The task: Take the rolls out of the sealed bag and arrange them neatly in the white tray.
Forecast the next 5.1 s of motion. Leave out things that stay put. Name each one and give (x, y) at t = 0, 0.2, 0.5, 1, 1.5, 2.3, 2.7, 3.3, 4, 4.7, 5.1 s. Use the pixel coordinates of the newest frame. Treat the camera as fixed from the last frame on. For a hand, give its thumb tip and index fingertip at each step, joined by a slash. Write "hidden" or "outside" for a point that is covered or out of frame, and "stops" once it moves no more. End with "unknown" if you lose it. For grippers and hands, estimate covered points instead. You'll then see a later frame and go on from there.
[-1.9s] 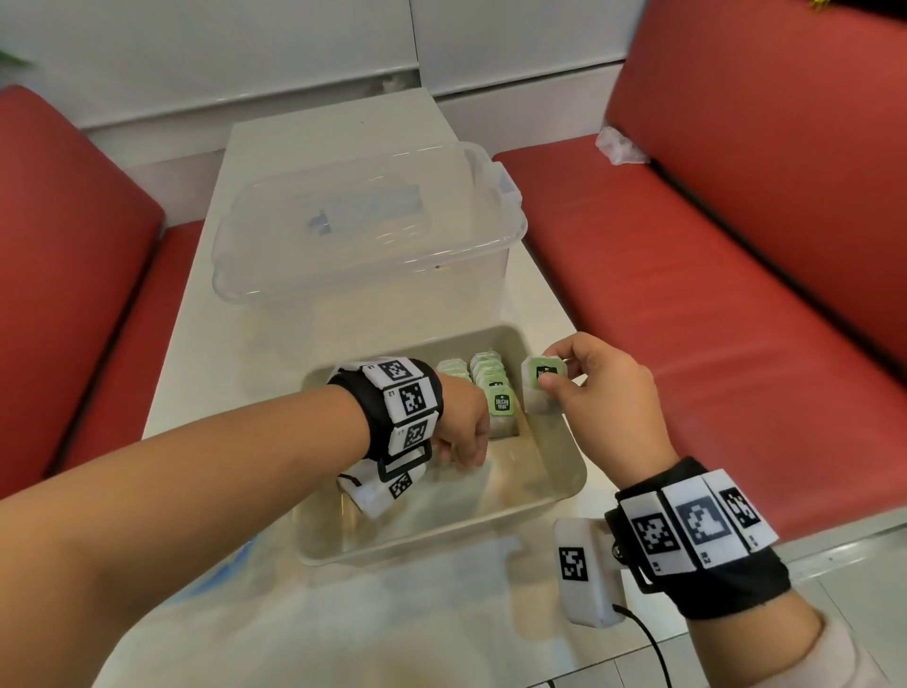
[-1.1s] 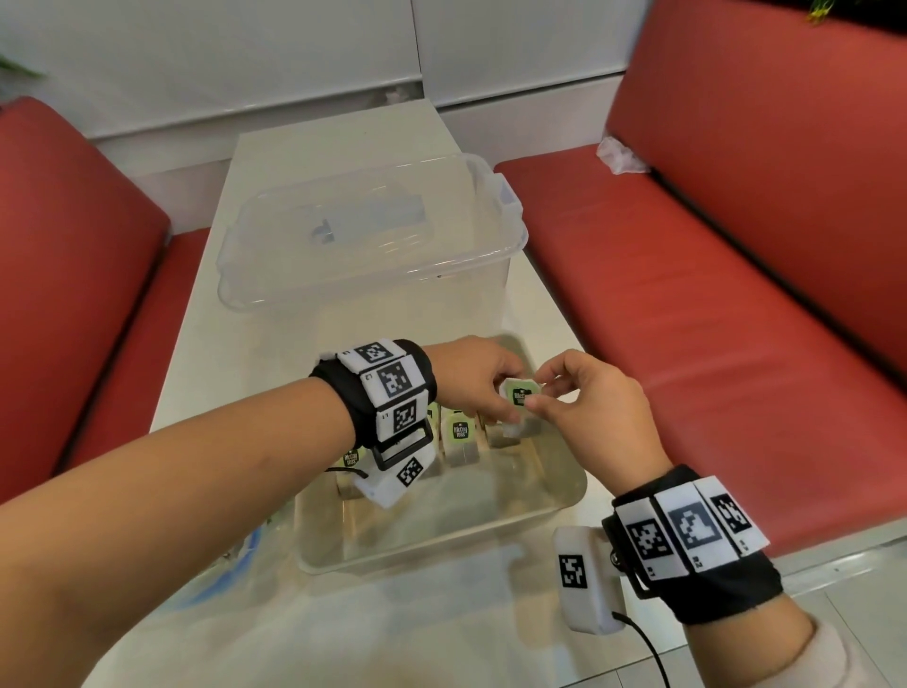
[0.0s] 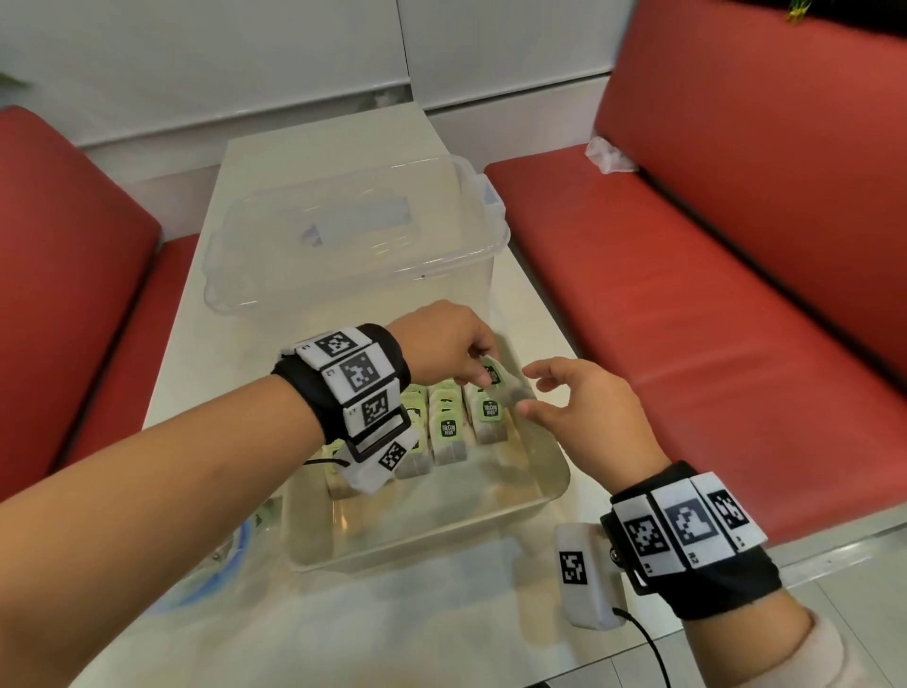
clear zip bag with blue seal: (210, 567) (210, 567) (210, 567) (210, 567) (210, 567) (210, 567) (212, 509) (244, 515) (168, 547) (46, 560) (46, 560)
green-tagged tea bag roll: (500, 380) (500, 376) (499, 380) (494, 433) hidden hidden (414, 448) stops
green-tagged tea bag roll: hidden hidden hidden hidden hidden hidden hidden hidden (130, 510) (212, 422) (237, 416)
left hand: (492, 377)/(485, 371) (494, 373)/(481, 365) (497, 379)/(485, 377) (496, 423)/(492, 403) (488, 451)/(500, 459) (297, 400)/(311, 395) (160, 538)/(168, 459) (153, 517)/(177, 527) (113, 484)/(134, 443) (180, 433)/(202, 410) (198, 420)/(214, 409)
right hand: (517, 401)/(519, 372) (518, 392)/(522, 383) (524, 391)/(532, 374) (540, 394)/(548, 380) (538, 391)/(543, 378) (351, 425)/(351, 415) (137, 602)/(151, 571) (203, 543)/(213, 533) (141, 493)/(146, 489) (216, 386)/(195, 386) (251, 381)/(246, 393)

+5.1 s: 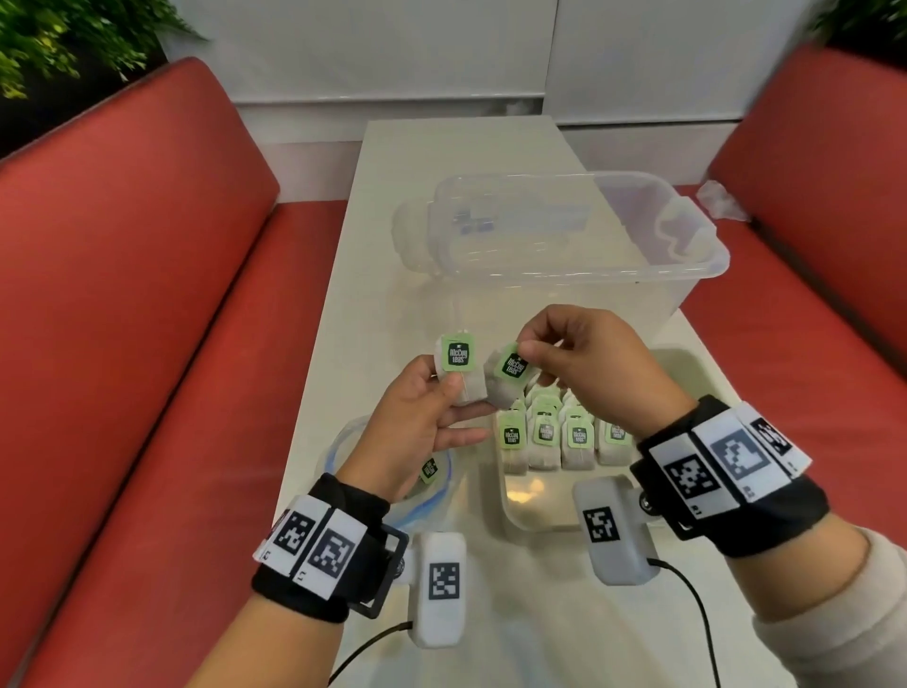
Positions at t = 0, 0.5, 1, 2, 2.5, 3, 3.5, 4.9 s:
clear zip bag with blue seal: (390, 475) (390, 475) (390, 475) (390, 475) (390, 475) (390, 475) (390, 475) (263, 566)
green-tagged tea bag roll: (509, 373) (525, 443) (514, 447) stops
green-tagged tea bag roll: (458, 363) (474, 391) (484, 398) (488, 393) (552, 416) (549, 453) (539, 457) (527, 461)
left hand: (460, 370)/(470, 363) (472, 400)/(480, 395) (481, 408)/(488, 407) (483, 403)/(489, 399) (515, 430)/(514, 395) (504, 439)/(517, 413) (503, 439)/(518, 415) (234, 475)/(301, 489)
right hand: (516, 345)/(522, 354) (527, 420)/(525, 424) (512, 418)/(523, 423) (539, 443)/(514, 419) (556, 408)/(559, 402) (554, 429)/(552, 429) (579, 483)/(550, 490) (345, 454)/(354, 495)

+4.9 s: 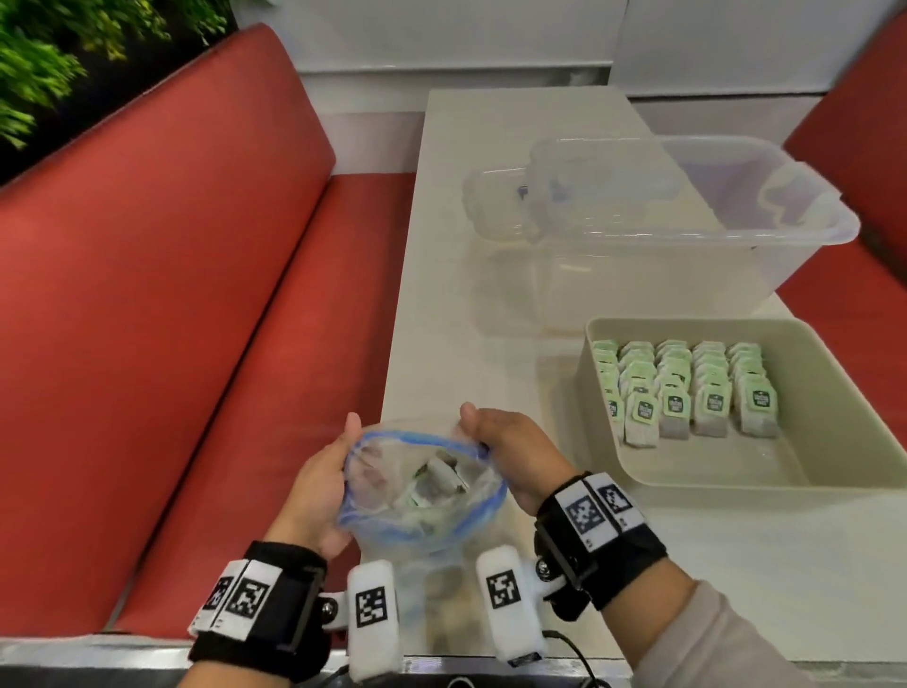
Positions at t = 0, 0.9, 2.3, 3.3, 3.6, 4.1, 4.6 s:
clear zip bag with blue seal: (421, 489) (454, 470) (439, 441) (469, 443) (471, 443) (491, 431) (491, 431)
green-tagged tea bag roll: hidden hidden hidden hidden hidden (480, 372) (505, 358)
left hand: (357, 415)/(408, 436) (445, 379)/(452, 415) (394, 424)/(387, 416) (437, 475)/(441, 407) (437, 469)/(439, 399) (447, 401)/(453, 367) (507, 374)/(512, 350)
right hand: (458, 403)/(469, 441) (477, 381)/(466, 412) (479, 430)/(504, 415) (448, 447)/(429, 413) (438, 450)/(427, 439) (488, 359)/(496, 357) (515, 351)/(520, 340)

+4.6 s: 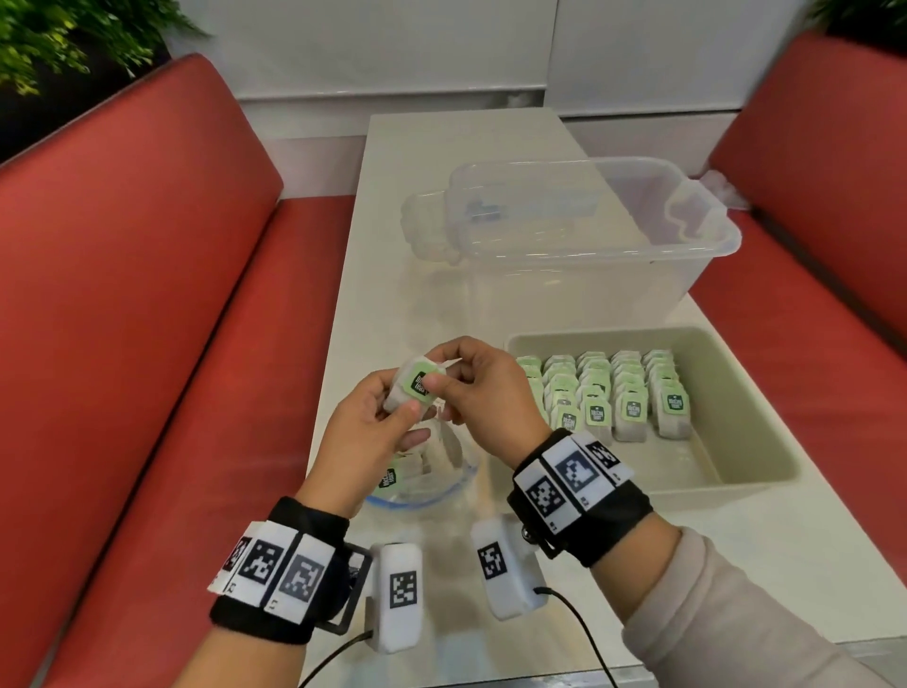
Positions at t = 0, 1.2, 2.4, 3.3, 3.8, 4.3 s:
green-tagged tea bag roll: (414, 384) (464, 410) (626, 338) (605, 431) (590, 429) (620, 417)
green-tagged tea bag roll: hidden hidden (564, 358) (572, 364) (572, 364) (585, 369)
left hand: (418, 399)/(422, 375) (468, 421)/(477, 419) (564, 359)/(576, 354) (567, 369)/(579, 361) (569, 371)/(581, 363) (587, 372)/(585, 367)
right hand: (423, 377)/(424, 367) (466, 319)/(455, 295) (627, 328)/(628, 323) (600, 410)/(597, 398) (629, 449)/(588, 461) (601, 361)/(596, 345)

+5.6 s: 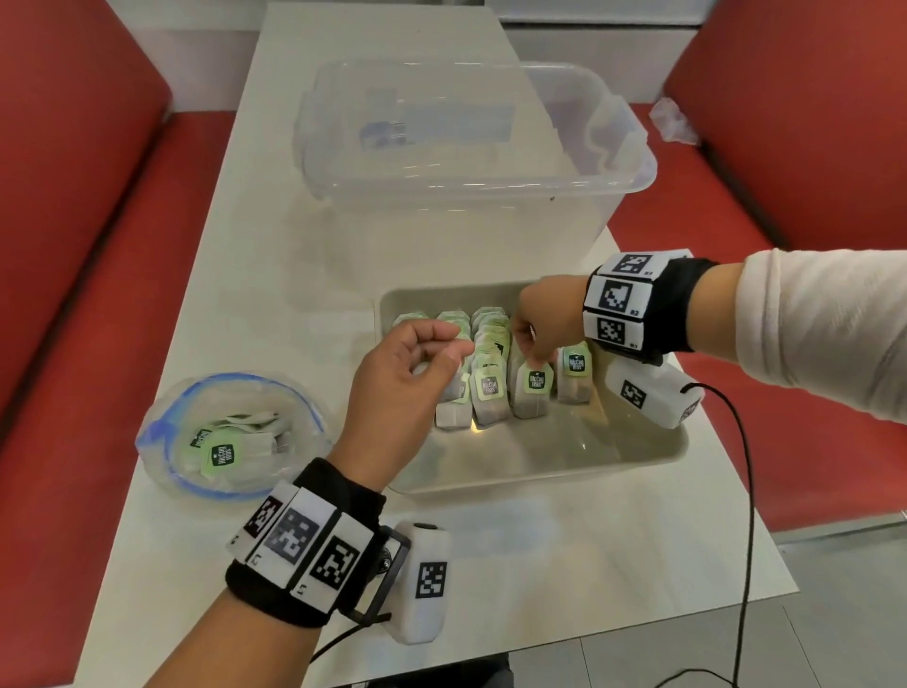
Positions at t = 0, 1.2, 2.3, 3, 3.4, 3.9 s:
green-tagged tea bag roll: (531, 387) (490, 397) stops
green-tagged tea bag roll: hidden (449, 339) (454, 324) (471, 346) (452, 330) (441, 320)
left hand: (457, 346)/(463, 332) (461, 347)/(397, 232) (434, 279)/(454, 293) (498, 267)/(530, 307) (451, 305)/(501, 262) (443, 315)/(468, 213)
right hand: (528, 359)/(532, 352) (454, 344)/(474, 307) (476, 313)/(470, 298) (484, 323)/(482, 316) (467, 315)/(500, 297) (465, 303)/(461, 254)

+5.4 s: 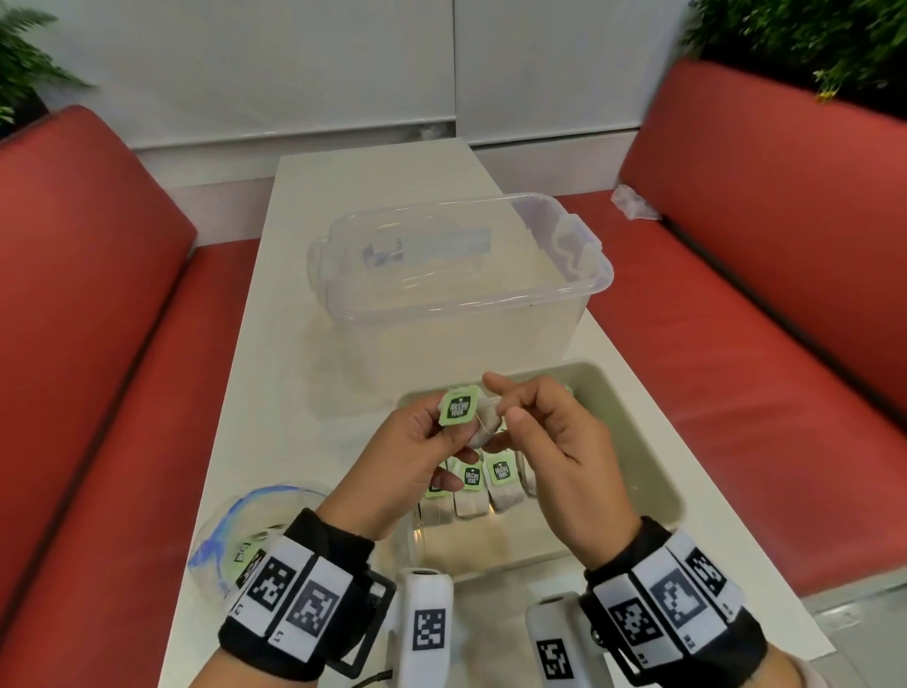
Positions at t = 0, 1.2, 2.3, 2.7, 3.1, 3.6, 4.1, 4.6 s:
clear zip bag with blue seal: (252, 536) (252, 536) (252, 536) (252, 536) (252, 536) (252, 536) (252, 536) (285, 544)
green-tagged tea bag roll: (465, 411) (513, 427) (586, 458) (591, 459) (596, 470) (594, 462) stops
left hand: (476, 414)/(493, 408) (522, 422)/(534, 421) (517, 549)/(522, 504) (526, 515)/(534, 485) (592, 462)/(589, 464) (585, 478)/(595, 487) (527, 399)/(547, 398) (251, 560)/(210, 507)
right hand: (509, 412)/(494, 422) (500, 399)/(507, 404) (579, 430)/(572, 436) (584, 404)/(580, 394) (620, 466)/(635, 432) (622, 466)/(653, 448) (578, 425)/(588, 385) (261, 616)/(295, 605)

